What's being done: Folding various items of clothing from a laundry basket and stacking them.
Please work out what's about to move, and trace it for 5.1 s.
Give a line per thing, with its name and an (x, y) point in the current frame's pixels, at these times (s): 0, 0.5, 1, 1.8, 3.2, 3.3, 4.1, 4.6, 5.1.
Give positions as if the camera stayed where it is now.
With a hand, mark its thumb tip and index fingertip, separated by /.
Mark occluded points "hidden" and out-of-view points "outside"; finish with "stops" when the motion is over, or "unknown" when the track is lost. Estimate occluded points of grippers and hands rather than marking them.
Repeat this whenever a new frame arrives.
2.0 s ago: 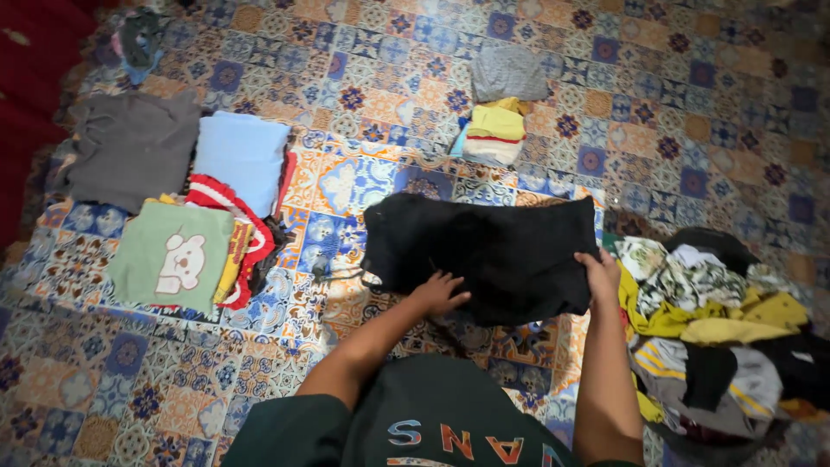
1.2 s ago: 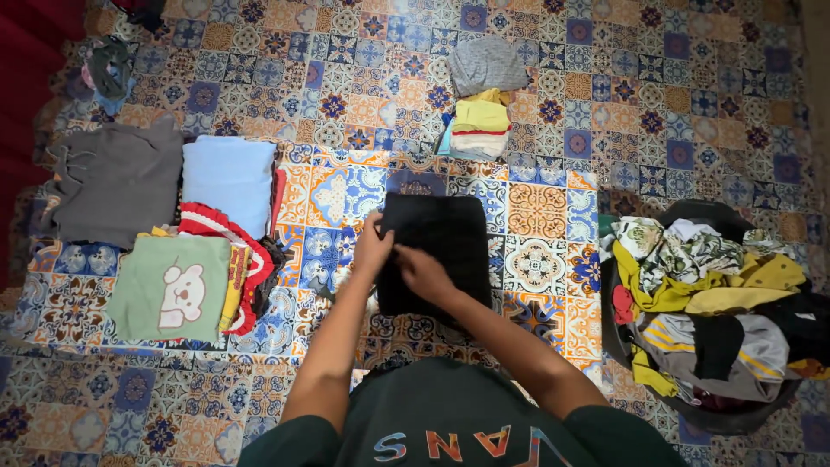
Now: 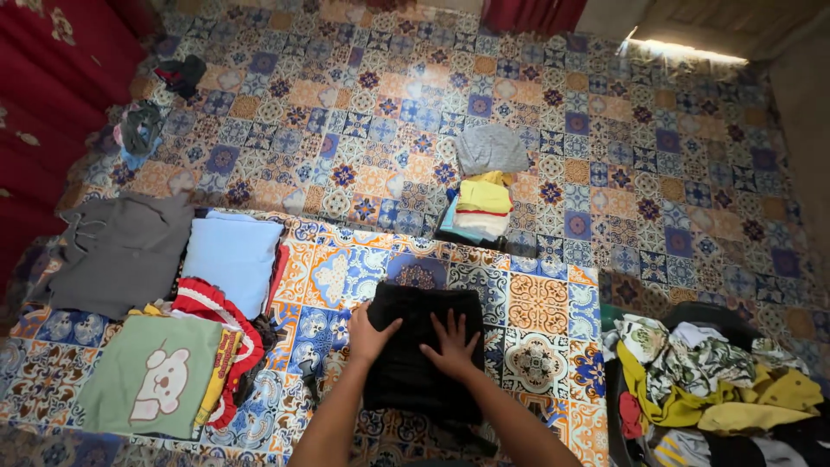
black drawstring shorts: (423, 348) (431, 342) (432, 356) (438, 383) (421, 366) (421, 367) (417, 382) (426, 400) (391, 369)
left hand: (400, 321)/(367, 298) (431, 316)/(419, 292) (437, 342)/(422, 309) (394, 441)/(401, 430) (427, 391)/(413, 353) (424, 380)/(411, 351) (410, 393)/(400, 431) (410, 401)/(393, 414) (380, 360)/(341, 369)
right hand: (421, 348)/(434, 315) (507, 317)/(466, 328) (505, 302)/(468, 299) (501, 371)/(488, 357) (437, 378)/(442, 348) (435, 378)/(440, 348) (429, 350)/(421, 299) (450, 375)/(446, 353) (423, 342)/(433, 318)

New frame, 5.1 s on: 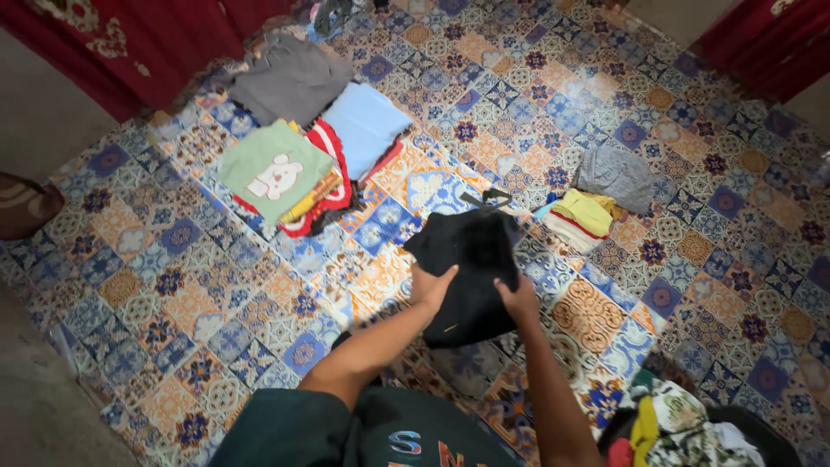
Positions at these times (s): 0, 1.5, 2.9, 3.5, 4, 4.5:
black drawstring shorts: (467, 275) (243, 109) (256, 138) (265, 126) (265, 126) hidden
left hand: (456, 268)/(418, 259) (196, 109)/(182, 122) (258, 167)/(225, 176) (334, 129)/(317, 113) (446, 230)/(445, 198) (507, 297)/(514, 269)
right hand: (494, 280)/(512, 269) (283, 83)/(292, 77) (311, 139)/(310, 128) (386, 158)/(394, 139) (453, 250)/(468, 228) (527, 329)/(550, 310)

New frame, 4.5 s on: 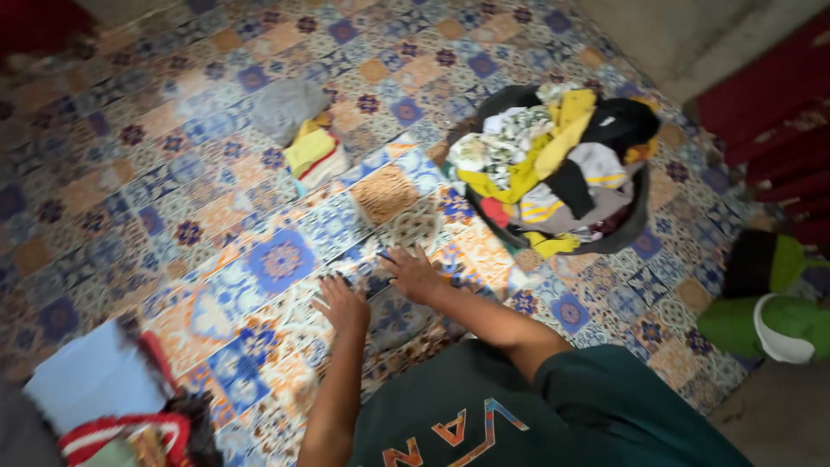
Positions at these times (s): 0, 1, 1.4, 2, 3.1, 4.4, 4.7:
pale yellow printed T-shirt: (551, 156) (551, 156) (551, 156) (565, 139) (592, 114) (327, 267) (332, 286)
left hand: (359, 288)/(332, 274) (519, 223)/(514, 195) (525, 214)/(529, 188) (542, 180)/(549, 165) (607, 102)/(597, 105) (289, 333)/(280, 339) (271, 348)/(262, 354)
right hand: (392, 282)/(378, 256) (545, 205)/(555, 178) (551, 200)/(567, 169) (560, 206)/(573, 185) (536, 170)/(597, 138) (380, 289)/(376, 291) (380, 333)/(373, 326)

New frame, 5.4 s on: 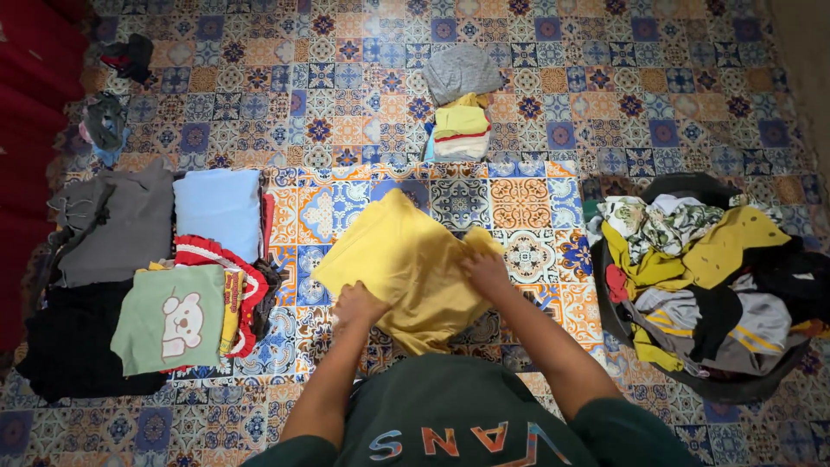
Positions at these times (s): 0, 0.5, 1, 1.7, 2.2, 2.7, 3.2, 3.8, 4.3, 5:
pale yellow printed T-shirt: (410, 270) (449, 277) (439, 281) (419, 263) (418, 260) (410, 247) (427, 238) (438, 194) (436, 257) (440, 252)
left hand: (389, 301)/(359, 285) (410, 245)/(418, 230) (421, 331)/(405, 283) (369, 279)/(346, 281) (368, 293)/(357, 310) (316, 252)/(302, 239) (330, 187)/(324, 168) (365, 234)/(358, 217) (374, 314)/(369, 299) (396, 283)/(383, 251)
right hand: (466, 273)/(458, 260) (456, 342)/(448, 330) (477, 264)/(488, 239) (491, 247)/(488, 250) (480, 288)/(486, 282) (511, 237)/(522, 217) (533, 187)/(532, 169) (542, 232)/(536, 218) (516, 321)/(510, 309) (477, 273)/(486, 245)

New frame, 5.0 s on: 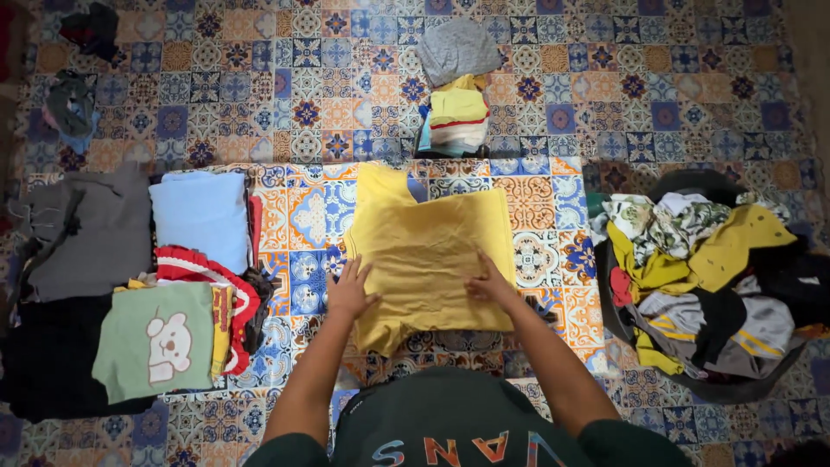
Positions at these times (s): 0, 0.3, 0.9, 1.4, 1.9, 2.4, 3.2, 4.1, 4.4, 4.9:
pale yellow printed T-shirt: (428, 263) (428, 262) (432, 265) (421, 267) (425, 285) (423, 281) (427, 273) (422, 275) (422, 278) (421, 262)
left hand: (381, 294)/(368, 260) (381, 293)/(369, 254) (366, 206)/(349, 196) (355, 212)/(350, 209) (351, 264)/(352, 259) (361, 255)/(352, 239) (393, 277)/(398, 244) (369, 347)/(374, 311) (361, 337)/(373, 313) (359, 292)/(358, 281)
right hand: (466, 281)/(476, 249) (466, 271)/(478, 247) (479, 206)/(474, 189) (486, 209)/(486, 204) (494, 263)/(494, 257) (450, 261)/(452, 244) (458, 256)/(483, 226) (463, 323)/(458, 296) (493, 325)/(464, 299) (490, 291)/(474, 280)

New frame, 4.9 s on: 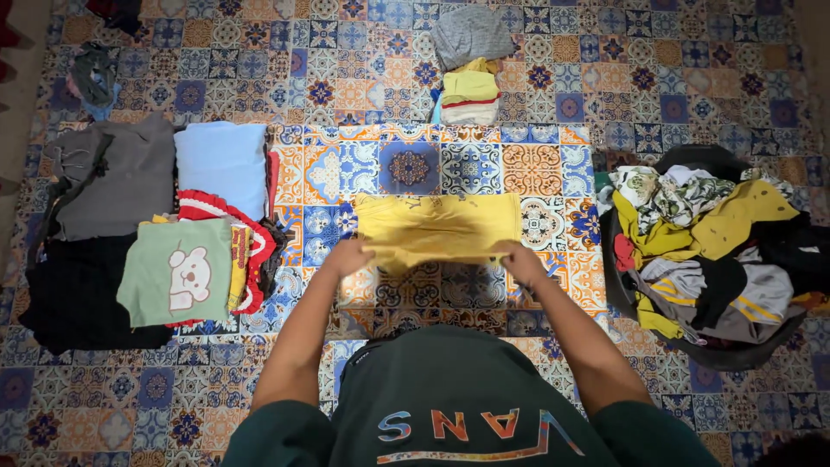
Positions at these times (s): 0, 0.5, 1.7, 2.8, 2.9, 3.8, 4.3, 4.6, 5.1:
pale yellow printed T-shirt: (437, 230) (436, 224) (436, 223) (426, 229) (416, 228) (410, 223) (408, 222) (407, 223) (416, 232)
left hand: (375, 256)/(374, 247) (373, 218)/(363, 213) (420, 265)/(411, 230) (438, 257)/(430, 239) (432, 240)/(427, 230) (388, 204)/(368, 186) (413, 234)/(406, 200) (410, 233)/(405, 199) (398, 212)/(382, 201)
right hand: (504, 260)/(489, 249) (506, 225)/(504, 216) (444, 248)/(450, 220) (467, 224)/(476, 214) (448, 227)/(460, 208) (425, 231)/(429, 205) (412, 237)/(426, 207) (410, 236)/(423, 205) (388, 274)/(400, 232)

